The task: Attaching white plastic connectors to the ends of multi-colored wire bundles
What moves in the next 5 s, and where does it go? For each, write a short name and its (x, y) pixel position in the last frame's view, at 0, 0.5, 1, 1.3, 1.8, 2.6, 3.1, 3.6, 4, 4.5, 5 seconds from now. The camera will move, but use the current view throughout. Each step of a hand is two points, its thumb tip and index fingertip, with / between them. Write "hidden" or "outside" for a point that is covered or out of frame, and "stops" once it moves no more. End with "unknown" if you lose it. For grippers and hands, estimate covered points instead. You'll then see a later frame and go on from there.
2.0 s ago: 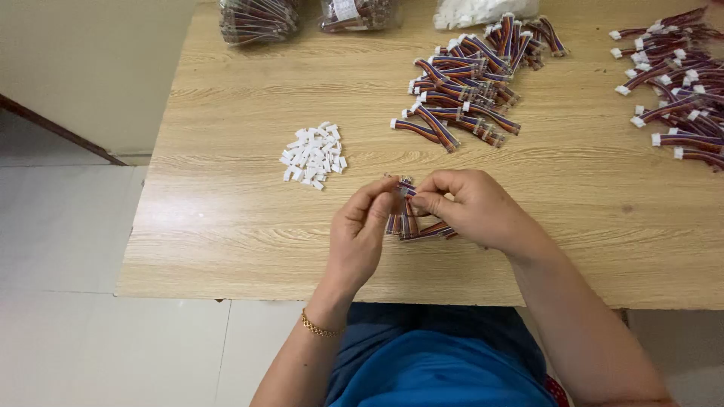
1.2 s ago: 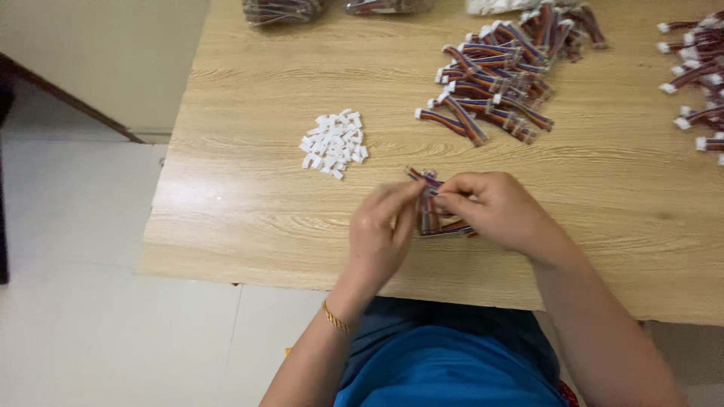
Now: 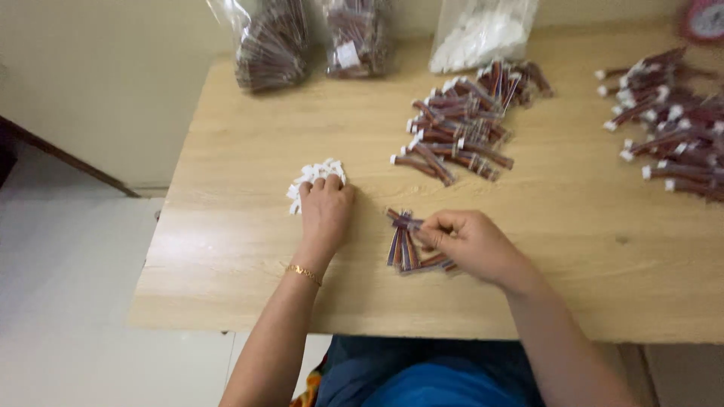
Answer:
multi-colored ribbon wire bundle: (423, 228) (419, 235) (421, 231) (439, 239) (448, 246) stops
white plastic connector: hidden hidden (407, 232) (396, 230) (406, 241) (413, 244) stops
left hand: (348, 195)/(346, 198) (367, 198)/(373, 191) (407, 238)/(411, 221) (391, 232)/(397, 217) (399, 242)/(405, 224) (408, 246)/(411, 228) (409, 247)/(412, 230) stops
right hand: (417, 232)/(420, 241) (416, 239)/(417, 245) (419, 234)/(419, 244) (432, 243)/(434, 252) (430, 250)/(435, 261) (438, 250)/(446, 258) stops

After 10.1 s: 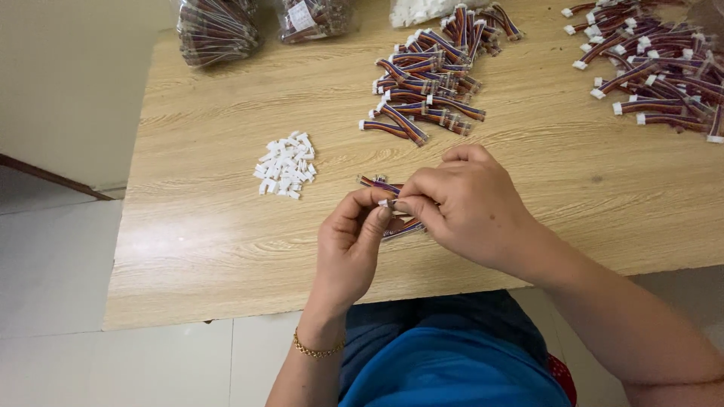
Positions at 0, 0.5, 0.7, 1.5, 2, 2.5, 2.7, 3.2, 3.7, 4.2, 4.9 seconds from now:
multi-colored ribbon wire bundle: (405, 202) (408, 197) (411, 201) (439, 210) (423, 203) (417, 181) (418, 174) (420, 173) (420, 169) (422, 167) (422, 175)
white plastic connector: (384, 203) (388, 196) (390, 200) (397, 207) (386, 203) (384, 185) (386, 178) stops
left hand: (386, 207)/(393, 197) (390, 201)/(399, 195) (394, 204)/(400, 197) (395, 211)/(403, 203) (386, 208)/(392, 197) (382, 190)/(389, 185) (385, 183)/(390, 176) (390, 182)/(393, 172) (392, 179)/(397, 172) (393, 177)/(398, 170) (393, 186)/(395, 173)
right hand: (404, 200)/(410, 204) (404, 196)/(414, 199) (408, 200)/(415, 203) (422, 213)/(421, 217) (407, 200)/(410, 209) (399, 184)/(397, 186) (401, 175)/(401, 178) (405, 172)/(403, 175) (404, 166)/(402, 169) (404, 167)/(405, 172) (406, 175)/(415, 178)

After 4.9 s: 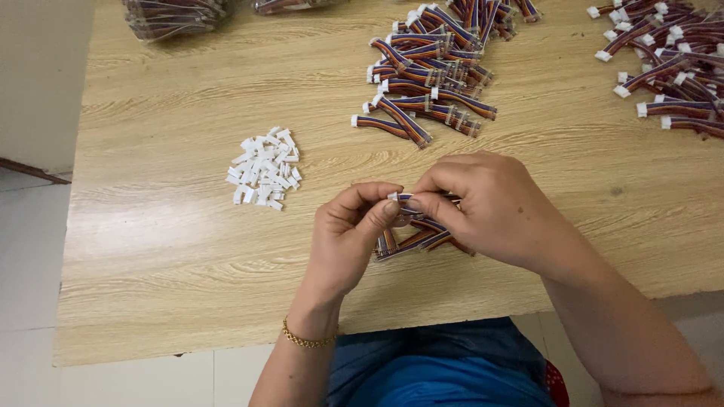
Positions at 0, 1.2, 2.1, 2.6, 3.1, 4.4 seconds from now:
multi-colored ribbon wire bundle: (432, 199) (421, 203) (415, 205) (419, 189) (426, 188) (407, 186)
white plastic connector: (394, 197) (397, 201) (394, 203) (380, 186) (386, 184) (353, 191)
left hand: (395, 207)/(397, 191) (396, 212)/(398, 196) (394, 211)/(398, 197) (362, 183)/(370, 169) (379, 199)/(385, 196) (406, 199)/(414, 191)
right hand: (413, 199)/(423, 201) (412, 201)/(427, 203) (413, 202)/(434, 216) (426, 193)/(421, 203) (429, 193)/(427, 202) (432, 187)/(418, 160)

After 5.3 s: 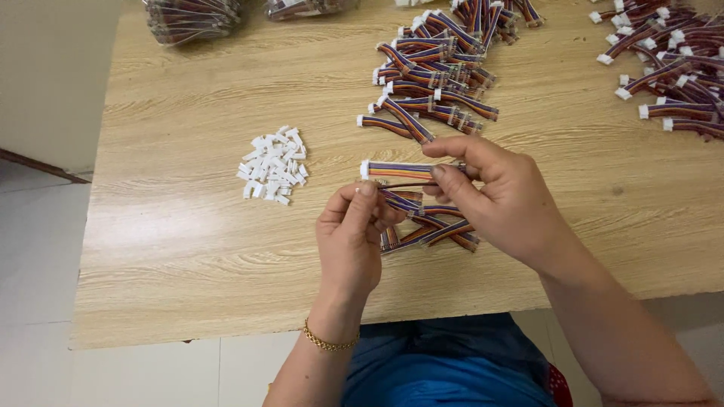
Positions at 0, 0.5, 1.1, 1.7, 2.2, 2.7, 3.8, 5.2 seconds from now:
multi-colored ribbon wire bundle: (415, 173) (425, 181) (439, 187) (426, 193) (429, 195) (431, 194) (427, 184) (368, 118)
white plastic connector: (365, 170) (381, 176) (397, 181) (389, 188) (391, 191) (394, 190) (395, 187) (347, 98)
left hand: (369, 187)/(374, 199) (391, 199)/(394, 191) (374, 187)/(376, 167) (383, 194)/(387, 176) (385, 196)/(392, 178) (388, 198)/(393, 177) (393, 194)/(394, 176) (381, 149)/(362, 107)
right hand: (437, 173)/(426, 153) (407, 190)/(408, 190) (414, 194)/(415, 195) (411, 218)/(412, 221) (413, 200)/(426, 217) (413, 199)/(426, 211) (411, 191)/(420, 200) (485, 227)/(488, 206)

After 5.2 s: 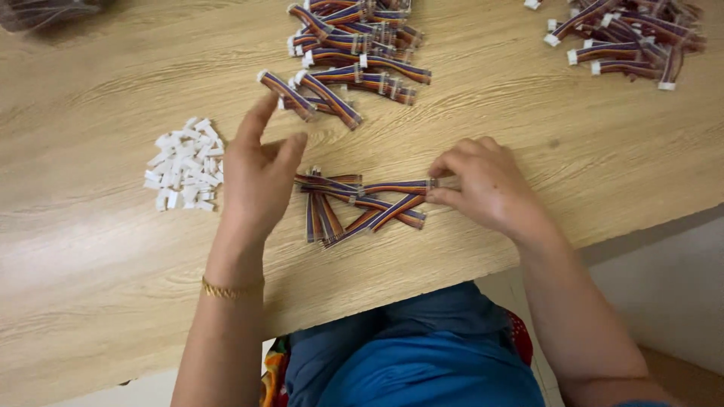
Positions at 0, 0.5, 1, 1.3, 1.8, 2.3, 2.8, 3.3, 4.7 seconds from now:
multi-colored ribbon wire bundle: (399, 187) (389, 150) (371, 189) (369, 182) (366, 182) (375, 167) (345, 183) (346, 194) (357, 178)
left hand: (304, 137)/(274, 90) (359, 175)/(350, 139) (370, 196)/(369, 208) (364, 198)/(374, 195) (362, 194)/(368, 203) (346, 194)/(355, 202) (337, 192)/(336, 194) (333, 199)/(334, 201) (267, 175)/(269, 180)
right hand: (432, 201)/(433, 178) (421, 175)/(425, 171) (406, 176)/(405, 173) (396, 158)/(393, 154) (376, 169)/(372, 158) (405, 138)/(405, 128) (352, 184)/(346, 178) (356, 193)/(360, 190) (353, 179)/(356, 186)

